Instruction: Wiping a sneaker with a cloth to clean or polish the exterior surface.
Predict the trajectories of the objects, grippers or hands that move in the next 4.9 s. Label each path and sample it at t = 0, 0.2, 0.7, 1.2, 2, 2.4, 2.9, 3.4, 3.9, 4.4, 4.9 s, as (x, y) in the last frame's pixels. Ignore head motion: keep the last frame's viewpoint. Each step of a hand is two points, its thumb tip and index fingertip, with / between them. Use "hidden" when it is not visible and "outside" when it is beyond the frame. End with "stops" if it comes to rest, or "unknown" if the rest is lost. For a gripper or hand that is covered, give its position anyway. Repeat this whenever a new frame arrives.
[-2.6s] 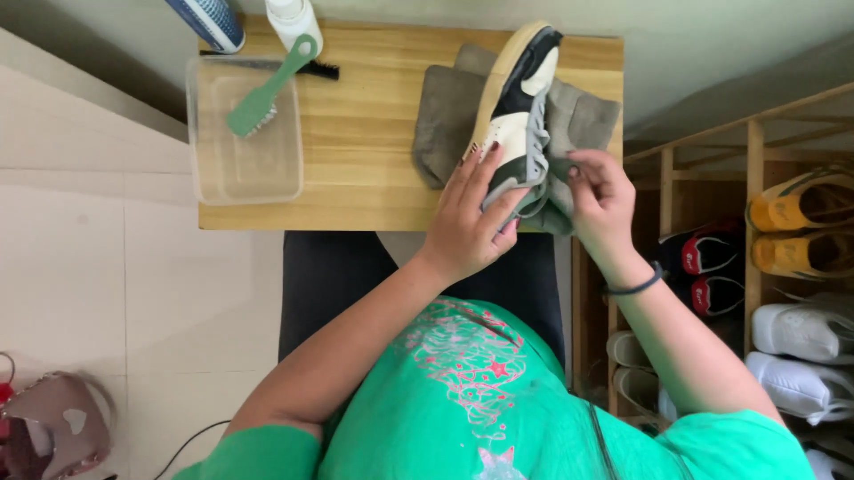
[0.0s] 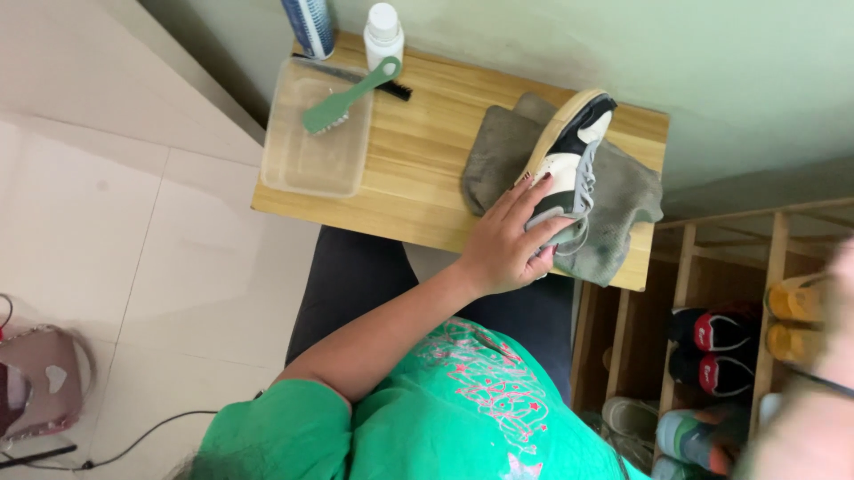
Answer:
black and white sneaker with grey laces: (566, 165) (568, 168) (573, 171) (584, 177) (547, 176) (524, 189) (498, 174) (501, 167) (514, 168) (498, 164) (446, 165)
grey-green cloth: (600, 193) (600, 193) (608, 196) (624, 195) (601, 207) (605, 196) (589, 192) (590, 193) (590, 195) (588, 197) (598, 197)
left hand: (551, 243)/(571, 218) (550, 243)/(573, 217) (555, 246)/(576, 221) (554, 243)/(576, 219) (505, 161)/(501, 158) (512, 110)/(526, 140) (507, 110)/(503, 139) (506, 108)/(541, 106) (503, 133)/(527, 103) (474, 162)/(536, 115) (429, 159)/(489, 123)
right hand: (816, 235)/(844, 212) (656, 230)/(678, 215) (643, 202)/(661, 187) (603, 219)/(613, 186) (643, 218)/(666, 199) (647, 220)/(658, 203) (645, 219)/(654, 205) (645, 220)/(653, 206) (646, 220)/(652, 205) (651, 222)/(663, 206) (655, 249)/(696, 222)

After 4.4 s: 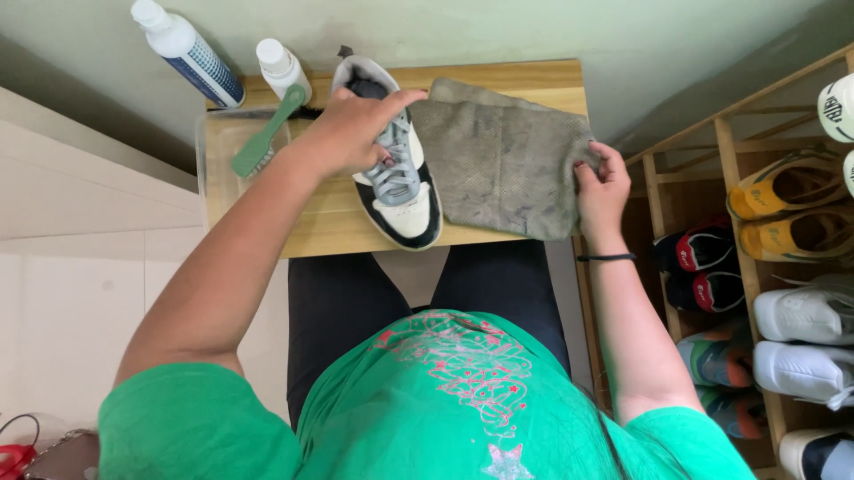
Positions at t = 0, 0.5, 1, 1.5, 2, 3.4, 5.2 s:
black and white sneaker with grey laces: (387, 155) (349, 170) (339, 174) stops
grey-green cloth: (498, 160) (505, 157) (499, 158) (494, 160) (509, 158) (507, 168) (581, 50)
left hand: (384, 159)/(426, 98) (347, 168)/(391, 119) (456, 232)/(431, 183) (429, 195)/(397, 162) (394, 127)/(401, 82) (408, 150)/(428, 142) unknown
right hand: (582, 166)/(588, 147) (590, 190)/(620, 152) (596, 183)/(621, 148) (557, 230)/(567, 156) (631, 127)/(647, 95) (609, 159)/(612, 155) (725, 40)/(739, 34)

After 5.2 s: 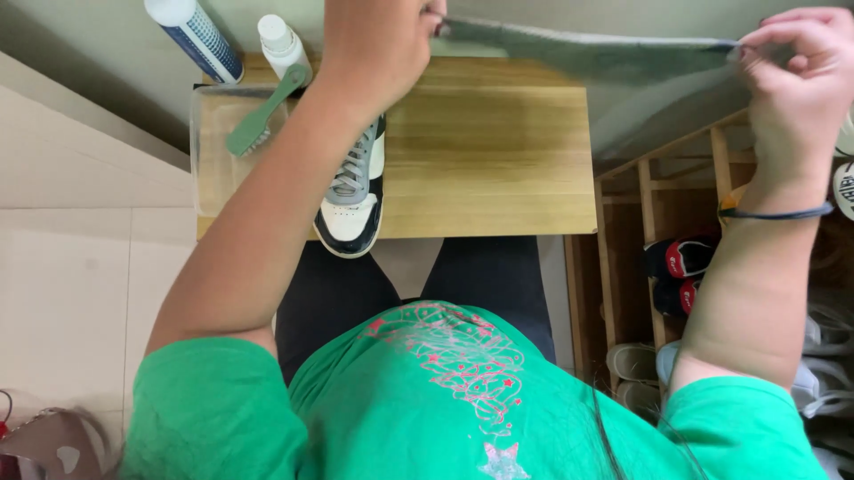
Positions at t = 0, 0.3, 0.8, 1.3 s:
black and white sneaker with grey laces: (351, 167) (351, 167) (349, 155) (344, 140)
grey-green cloth: (587, 52) (498, 138) (491, 144) (491, 144)
right hand: (728, 51)/(742, 45) (614, 191)/(616, 183) (425, 214)/(432, 203) (408, 196)/(400, 192)

